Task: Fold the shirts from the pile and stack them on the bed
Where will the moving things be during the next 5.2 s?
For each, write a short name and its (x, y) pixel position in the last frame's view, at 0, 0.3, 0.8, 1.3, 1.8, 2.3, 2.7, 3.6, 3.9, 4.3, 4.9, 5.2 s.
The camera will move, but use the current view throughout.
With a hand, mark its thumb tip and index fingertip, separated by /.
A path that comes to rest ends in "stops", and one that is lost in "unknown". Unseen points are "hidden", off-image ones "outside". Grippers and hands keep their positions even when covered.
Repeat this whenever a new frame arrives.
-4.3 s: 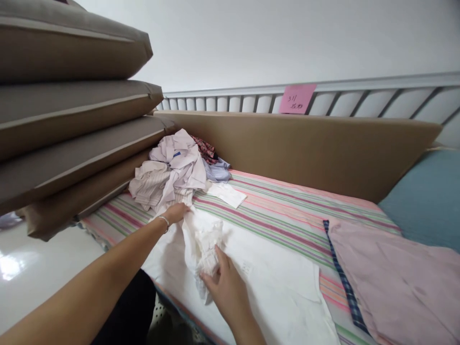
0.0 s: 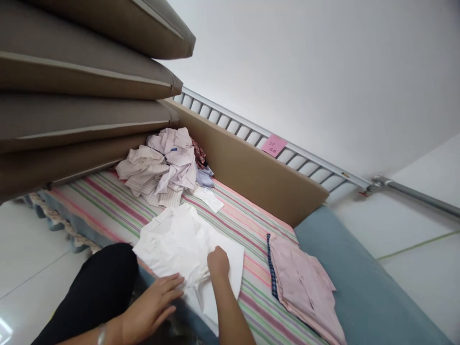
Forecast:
white shirt: (188, 251) (188, 254) (188, 251) (188, 254) (182, 247) (189, 243) (184, 249) (194, 256) (205, 262) (222, 269) (217, 272) (214, 274)
left hand: (173, 308)/(187, 292) (152, 290)/(162, 281) (187, 290)/(201, 283) (218, 295)/(226, 272) (214, 271)/(221, 255) (214, 275)/(220, 258) (207, 275)/(214, 258) (156, 229)/(155, 230) (186, 225)/(186, 227) (236, 302)/(243, 295) (203, 285)/(213, 266) (198, 252)/(196, 239)
right hand: (219, 253)/(215, 251) (220, 246)/(217, 244) (233, 251)/(227, 249) (225, 265)/(231, 255) (222, 248)/(228, 242) (229, 258)/(238, 252) (225, 271)/(234, 264) (192, 266)/(198, 252) (192, 267)/(198, 252) (250, 287)/(236, 281) (236, 283)/(233, 279) (251, 313)/(246, 310)

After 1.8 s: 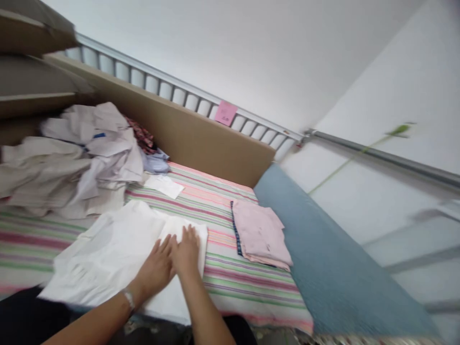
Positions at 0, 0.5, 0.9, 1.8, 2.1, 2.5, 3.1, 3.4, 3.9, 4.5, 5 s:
white shirt: (129, 259) (139, 249) (134, 259) (149, 261) (160, 264) (177, 266) (179, 266) (176, 269) (171, 262) (146, 265) (150, 264)
left hand: (178, 265)/(183, 246) (178, 269)/(182, 249) (169, 273)/(174, 253) (84, 252)/(84, 252) (118, 236)/(124, 235) (195, 295)/(203, 282) (165, 286)/(173, 262) (151, 255)/(150, 240) (161, 239)/(159, 235) (95, 285)/(97, 286) (118, 232)/(111, 240)
right hand: (181, 240)/(188, 229) (192, 245)/(201, 235) (189, 260)/(199, 248) (147, 274)/(154, 254) (145, 276)/(152, 255) (211, 269)/(199, 267) (199, 269)/(198, 264) (217, 289)/(216, 285) (192, 281)/(193, 275) (200, 251)/(200, 246) (192, 248)/(192, 250)

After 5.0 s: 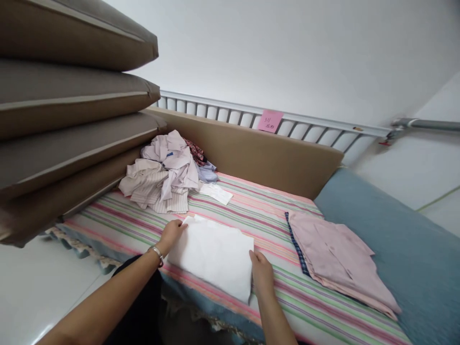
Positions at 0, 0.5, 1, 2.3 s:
left hand: (188, 225)/(184, 230) (190, 220)/(187, 228) (192, 223)/(191, 219) (195, 218)/(193, 227)

